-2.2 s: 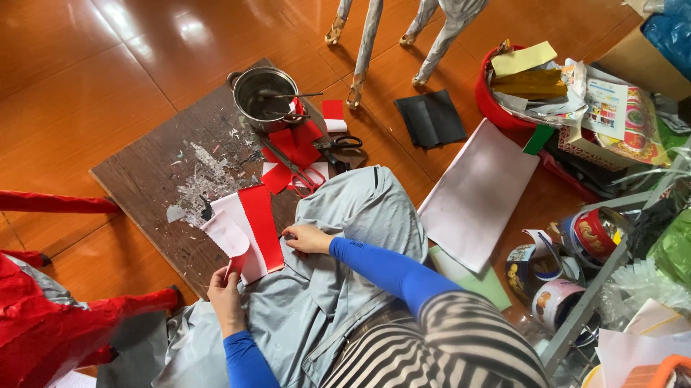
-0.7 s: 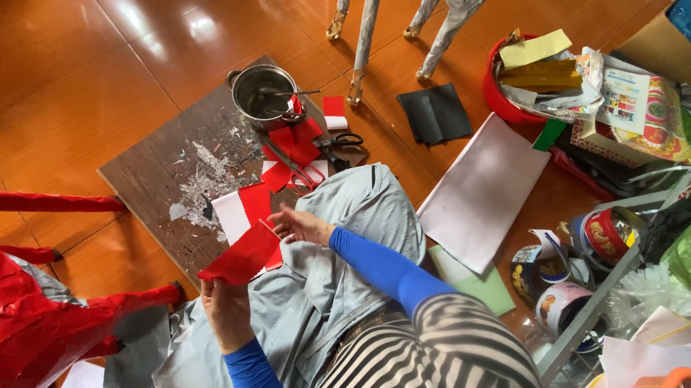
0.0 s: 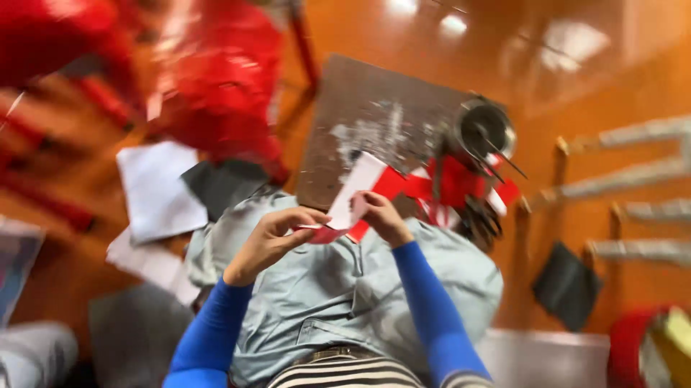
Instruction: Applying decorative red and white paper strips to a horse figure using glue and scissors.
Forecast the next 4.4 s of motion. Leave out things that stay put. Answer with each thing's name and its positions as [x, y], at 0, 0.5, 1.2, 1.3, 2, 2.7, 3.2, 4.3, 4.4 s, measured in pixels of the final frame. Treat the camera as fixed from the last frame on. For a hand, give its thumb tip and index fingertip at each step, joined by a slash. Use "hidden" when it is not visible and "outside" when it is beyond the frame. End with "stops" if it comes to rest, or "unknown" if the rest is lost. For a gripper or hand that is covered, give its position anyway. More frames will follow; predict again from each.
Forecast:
red paper-covered bamboo horse figure: [216, 75] [216, 75] [216, 75] [216, 75] [209, 50] [221, 63] stops
red and white paper strip: [328, 231] [274, 127] outside outside outside hidden hidden hidden hidden
thin glue brush: hidden [471, 148] [471, 148] [471, 148] [471, 148] hidden hidden [478, 119] [471, 122]
left hand: [310, 228]/[313, 228] [199, 108]/[193, 102] outside outside outside [121, 60]/[146, 52] [311, 166]/[320, 167] [332, 178]/[337, 180] [328, 178]/[336, 180]
right hand: [360, 202]/[353, 196] [346, 86]/[338, 88] [270, 4]/[268, 4] [268, 6]/[268, 6] [264, 31]/[276, 4] [321, 105]/[314, 101] [334, 183]/[338, 183] [488, 139]/[488, 140] [482, 148]/[479, 148]

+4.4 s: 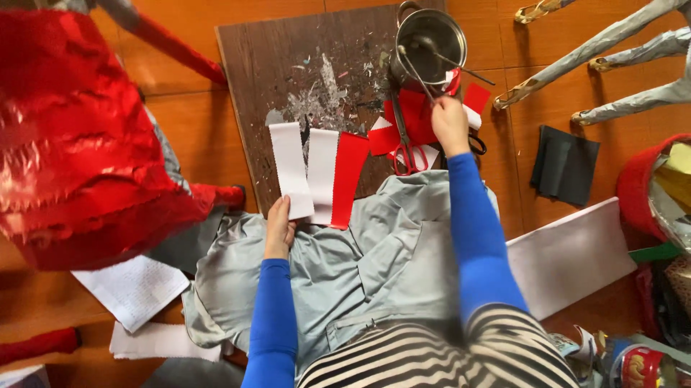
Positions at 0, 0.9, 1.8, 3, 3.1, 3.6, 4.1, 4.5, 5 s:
red and white paper strip: [290, 169] [289, 166] [295, 169] [295, 162] [293, 161] [290, 173] [268, 171] [252, 186] outside
thin glue brush: [417, 75] [288, 189] [326, 227] [299, 150] [305, 144] [337, 112] [373, 75] stops
left hand: [285, 196]/[294, 192] [296, 200]/[302, 194] [292, 199]/[301, 194] [295, 193]/[303, 188] [295, 192]/[305, 188] [288, 198]/[296, 196] [245, 203]/[244, 195] [220, 223]/[212, 214] outside
right hand: [438, 102]/[434, 101] [333, 214]/[316, 198] [365, 248]/[358, 236] [330, 171]/[316, 154] [347, 160]/[337, 142] [415, 93]/[422, 64] [278, 195]/[273, 192] [269, 172]/[258, 164] [45, 0]/[34, 24]

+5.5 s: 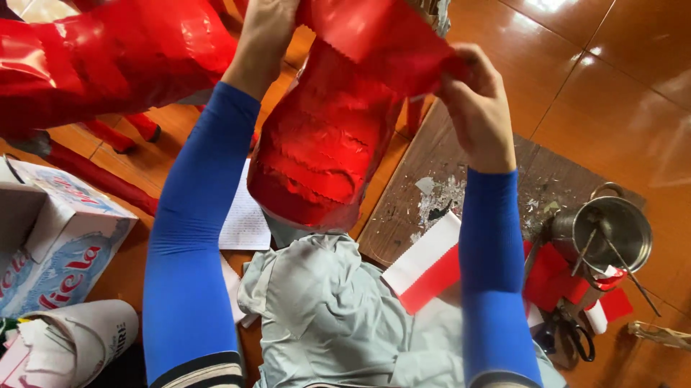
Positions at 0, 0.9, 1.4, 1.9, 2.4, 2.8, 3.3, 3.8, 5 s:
red paper-covered bamboo horse figure: [335, 124] [350, 133] [439, 280] [420, 320] [401, 339] [388, 336] [372, 342] [366, 325] [595, 285]
red and white paper strip: [378, 39] [381, 62] [477, 193] [434, 254] [411, 275] [401, 276] [380, 285] [373, 272] hidden
left hand: outside [320, 18]/[327, 34] [407, 169]/[429, 168] [420, 193]/[471, 193] [366, 193]/[415, 188] [324, 213]/[373, 203] [289, 228]/[342, 211] [272, 234]/[325, 213] [513, 268]/[510, 238]
right hand: [443, 80]/[443, 53] [439, 76]/[460, 62] [555, 230]/[562, 213] [523, 272]/[537, 260] [508, 329]/[530, 305] [487, 324]/[516, 289] [457, 353]/[471, 285] [449, 322]/[458, 244] outside

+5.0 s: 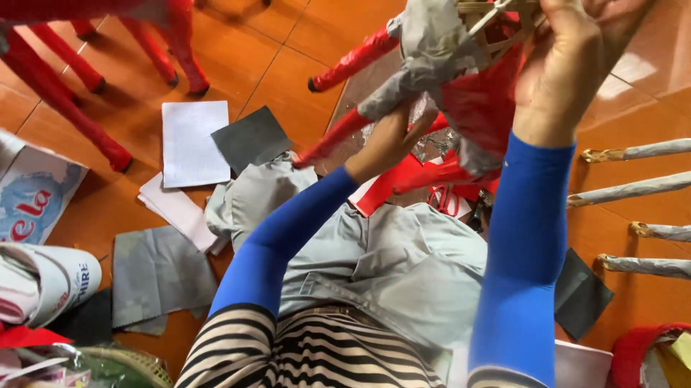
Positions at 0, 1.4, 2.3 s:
red paper-covered bamboo horse figure: [470, 75] [468, 59] [473, 63]
left hand: [428, 117]/[422, 95] [383, 125]/[382, 99] [422, 78]/[424, 46]
right hand: [553, 5]/outside [443, 140]/[468, 117] [471, 117]/[482, 101]

